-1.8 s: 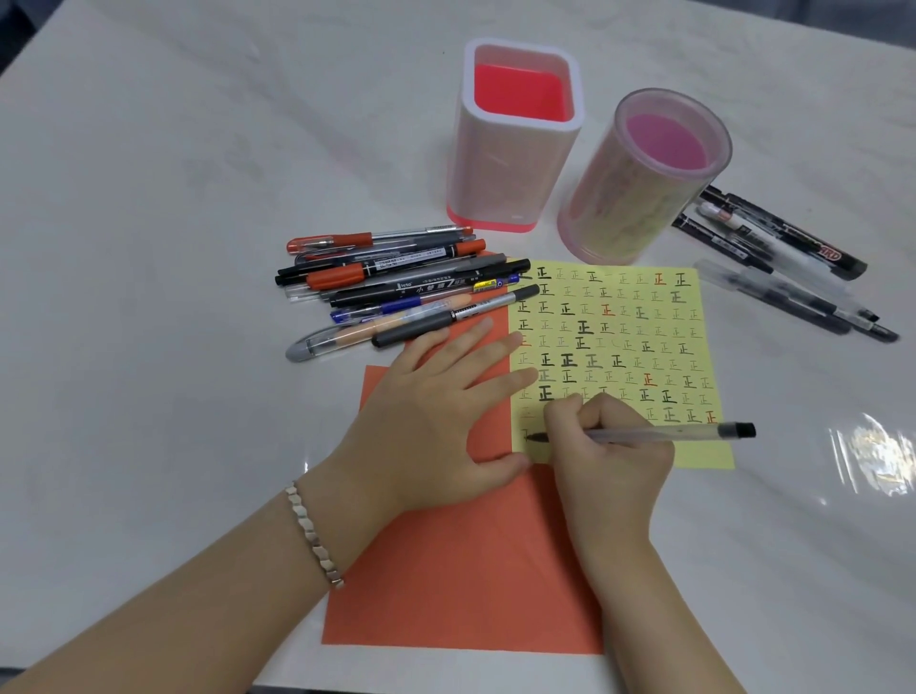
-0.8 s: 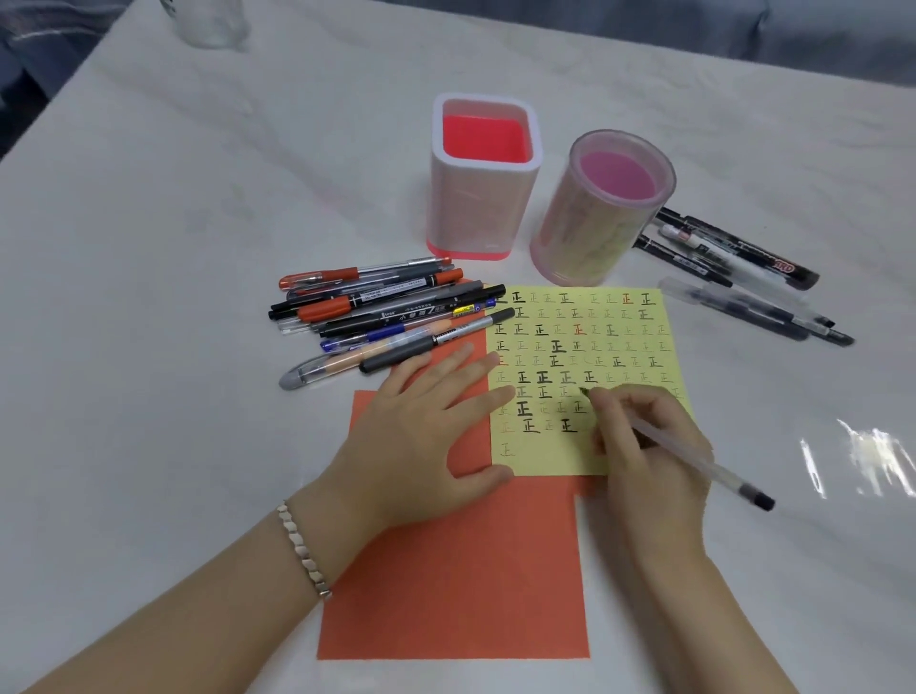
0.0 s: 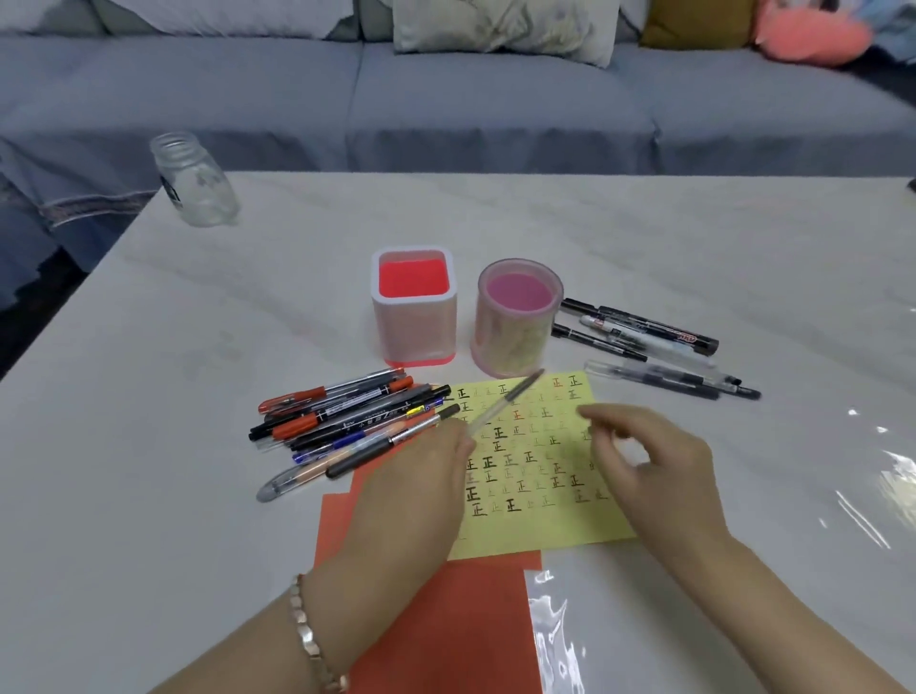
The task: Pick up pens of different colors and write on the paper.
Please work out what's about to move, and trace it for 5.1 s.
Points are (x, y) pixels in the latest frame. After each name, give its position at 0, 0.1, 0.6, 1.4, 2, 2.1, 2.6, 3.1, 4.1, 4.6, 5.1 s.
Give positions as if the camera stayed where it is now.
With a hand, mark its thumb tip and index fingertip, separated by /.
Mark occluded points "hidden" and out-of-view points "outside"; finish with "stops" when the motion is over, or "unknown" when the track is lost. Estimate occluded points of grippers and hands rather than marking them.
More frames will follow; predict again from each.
translucent pen with black end: (487, 415) (455, 410) hidden hidden hidden hidden hidden hidden hidden hidden hidden
black gel pen with barcode label: (655, 381) (655, 381) (662, 378) (519, 432) (553, 478) (578, 478) (538, 527) (590, 502) (554, 513) stops
clear pen cap: hidden hidden hidden (432, 478) (445, 520) (427, 515) (350, 495) (335, 488) stops
left hand: (469, 421)/(476, 422) (446, 417)/(460, 395) (330, 410)/(330, 418) (459, 477)/(491, 457) (496, 503)/(489, 503) (468, 487)/(466, 477) (429, 526)/(434, 476) (469, 548)/(470, 489) stops
right hand: (592, 422)/(575, 407) (617, 402)/(602, 384) (610, 374)/(610, 374) (481, 434)/(508, 436) (498, 447)/(521, 501) (516, 442)/(511, 487) (482, 551)/(490, 486) (560, 451)/(521, 453) (493, 492)/(509, 536) (495, 493)/(507, 536) (496, 499)/(509, 539)

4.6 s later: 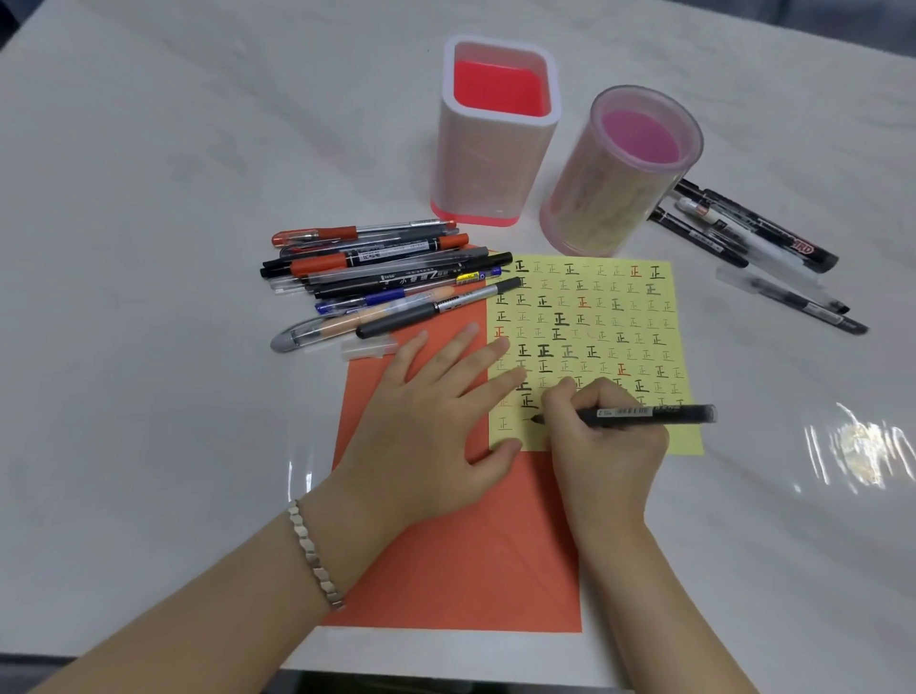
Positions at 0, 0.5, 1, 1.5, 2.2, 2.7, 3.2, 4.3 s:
black gel pen with barcode label: (624, 416) (623, 416) (627, 416) (627, 416) (658, 418) (663, 398) (714, 388) (805, 400)
clear pen cap: (369, 348) (369, 348) (369, 348) (369, 348) (369, 348) (418, 351) (490, 357) (703, 394)
left hand: (519, 440)/(523, 372) (519, 440)/(523, 372) (519, 439)/(523, 371) (519, 439)/(523, 370) (510, 426)/(516, 372) (375, 359)/(365, 358) (533, 354)/(537, 337) (706, 373)/(655, 390)
right hand: (559, 385)/(571, 433) (558, 392)/(571, 437) (563, 389)/(578, 435) (556, 390)/(572, 438) (585, 371)/(590, 419) (568, 357)/(600, 394) (710, 344)/(652, 371) (843, 332)/(713, 378)

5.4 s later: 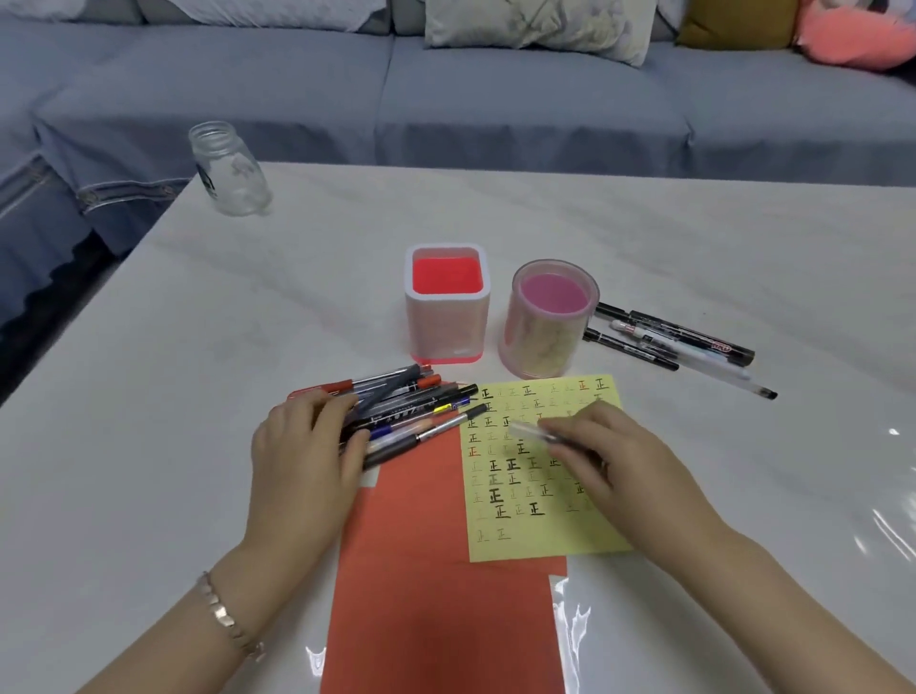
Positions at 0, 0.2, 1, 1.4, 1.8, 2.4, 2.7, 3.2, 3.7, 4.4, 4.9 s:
black gel pen with barcode label: (365, 403) (293, 345) stops
dark gray gel pen: (572, 446) (526, 481) (552, 462) (592, 468) (554, 518) (587, 518) (583, 517) (550, 527) stops
yellow paper with written characters: (551, 465) (551, 465) (551, 465) (551, 465) (550, 464) (507, 469) stops
clear pen cap: (280, 379) (246, 366) stops
frosted pen cap: (527, 429) (468, 474) hidden hidden hidden (325, 513) stops
left hand: (365, 431)/(356, 409) (478, 465)/(473, 422) (509, 477)/(512, 489) (477, 469)/(490, 442) (394, 504)/(416, 473) (473, 559)/(462, 487) stops
right hand: (541, 445)/(530, 423) (487, 484)/(478, 470) (501, 427)/(529, 486) (528, 435)/(551, 484) (499, 524)/(516, 468) (563, 472)/(532, 454) (528, 462)/(531, 498) (506, 498)/(521, 541) (499, 499)/(517, 543) (502, 501)/(520, 542) (507, 506)/(526, 543)

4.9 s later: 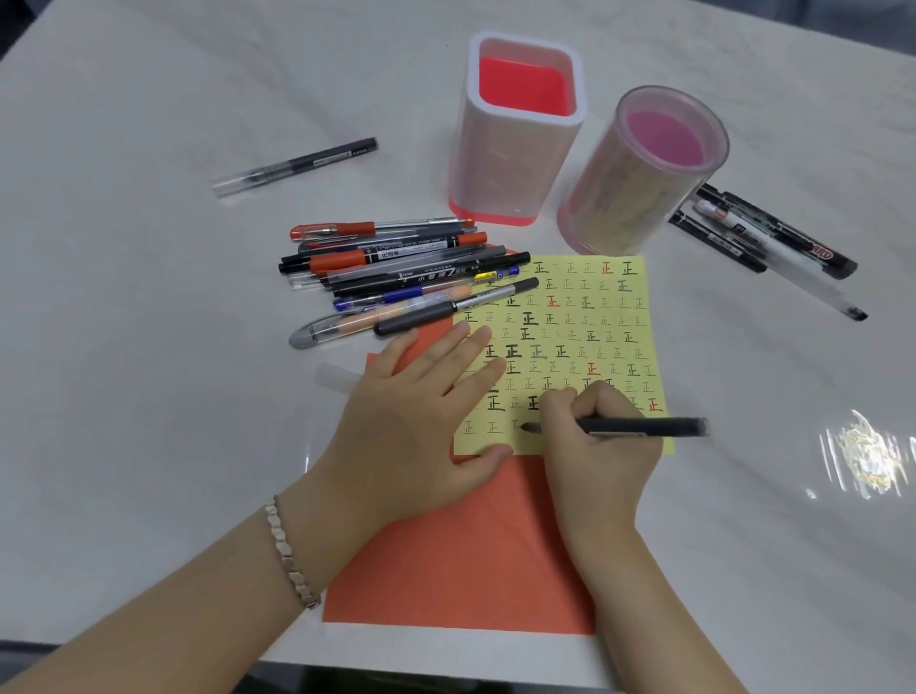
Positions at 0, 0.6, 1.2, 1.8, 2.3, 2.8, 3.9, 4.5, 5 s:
dark gray gel pen: (614, 426) (609, 426) (641, 424) (631, 396) (742, 418) (720, 420) (514, 280) (413, 263) (413, 263)
thin black marker: (719, 242) (719, 242) (719, 242) (719, 242) (719, 242) (719, 242) (703, 233) (637, 402) (658, 375)
frosted pen cap: (339, 378) (339, 378) (339, 378) (387, 365) (534, 381) (581, 409) hidden hidden hidden
left hand: (507, 445)/(498, 364) (507, 445)/(498, 365) (496, 420)/(496, 364) (409, 356)/(419, 357) (570, 391)/(580, 371) (628, 419)/(617, 419) (489, 282)/(499, 290) (561, 373)/(576, 309) (590, 388)/(583, 390)
right hand: (559, 397)/(580, 440) (549, 398)/(572, 442) (578, 372)/(592, 427) (621, 342)/(578, 375) (818, 330)/(685, 388) (738, 352)/(679, 403) (718, 239)/(694, 217) (616, 413)/(605, 388) (586, 326)/(606, 377)

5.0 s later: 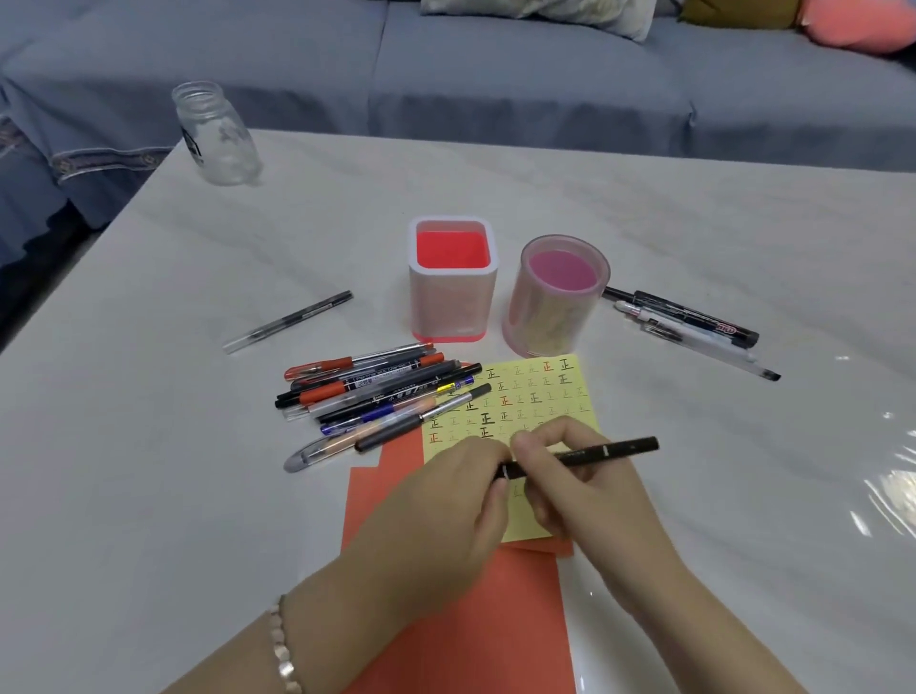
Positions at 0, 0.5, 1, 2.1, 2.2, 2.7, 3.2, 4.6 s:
thin black marker: (565, 459) (621, 469) (646, 503) (584, 508) (583, 507) (587, 506) (590, 508) (603, 509)
black marker cap: (504, 471) (433, 473) (353, 476) stops
left hand: (518, 477)/(520, 478) (463, 462)/(463, 464) (474, 519)/(479, 474) (492, 532)/(493, 469) stops
right hand: (503, 428)/(529, 466) (554, 428)/(600, 481) (587, 453)/(567, 473) (525, 471)/(543, 520) (525, 472)/(545, 522) (531, 473)/(550, 520) (531, 481)/(550, 522) (546, 479)/(565, 521)

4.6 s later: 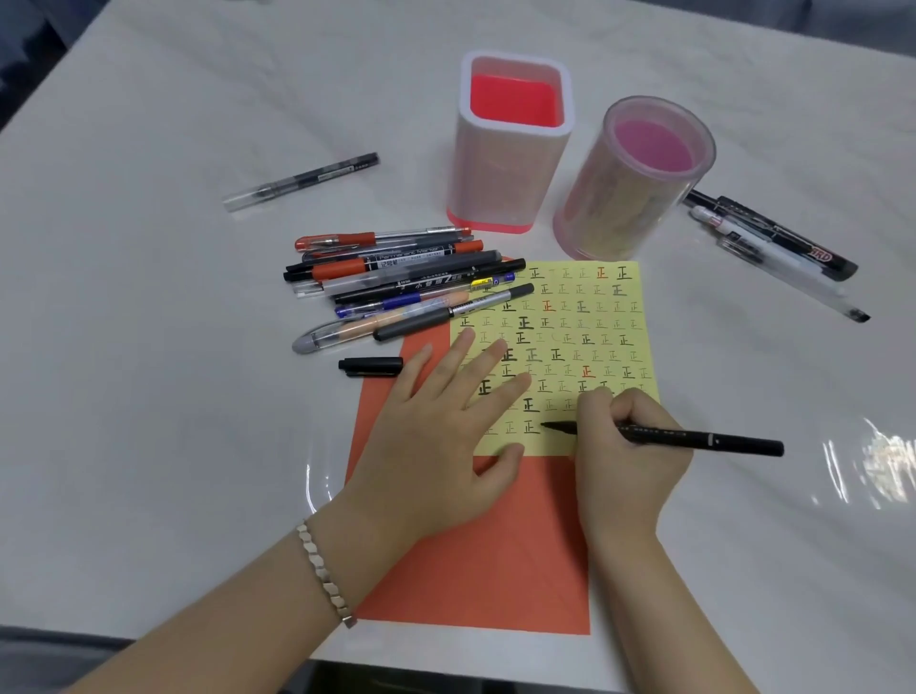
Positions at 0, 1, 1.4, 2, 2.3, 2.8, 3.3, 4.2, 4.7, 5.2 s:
thin black marker: (663, 436) (632, 401) (623, 417) (708, 397) (651, 331) (491, 302) (427, 290) stops
white retractable pen: (766, 252) (766, 252) (766, 252) (766, 252) (766, 252) (762, 282) (635, 329) (706, 395) (728, 376) (695, 430)
black marker cap: (371, 366) (447, 371) (506, 397) (606, 398) hidden hidden hidden hidden hidden hidden
left hand: (517, 445)/(527, 384) (475, 370)/(490, 365) (531, 406)/(545, 396) (654, 388)/(647, 401) (632, 323)/(616, 319) (475, 310)/(473, 308) (530, 307)/(526, 265) (530, 430)/(527, 362) (525, 436)/(536, 383) (526, 438)/(540, 384)
right hand: (591, 397)/(610, 443) (672, 339)/(559, 362) (633, 359)/(559, 401) (686, 348)/(683, 408) (732, 278)/(696, 309) (780, 289)/(788, 282) (642, 340)/(635, 348) (794, 264)/(757, 373) (763, 315)/(637, 346) (571, 368)/(599, 408)

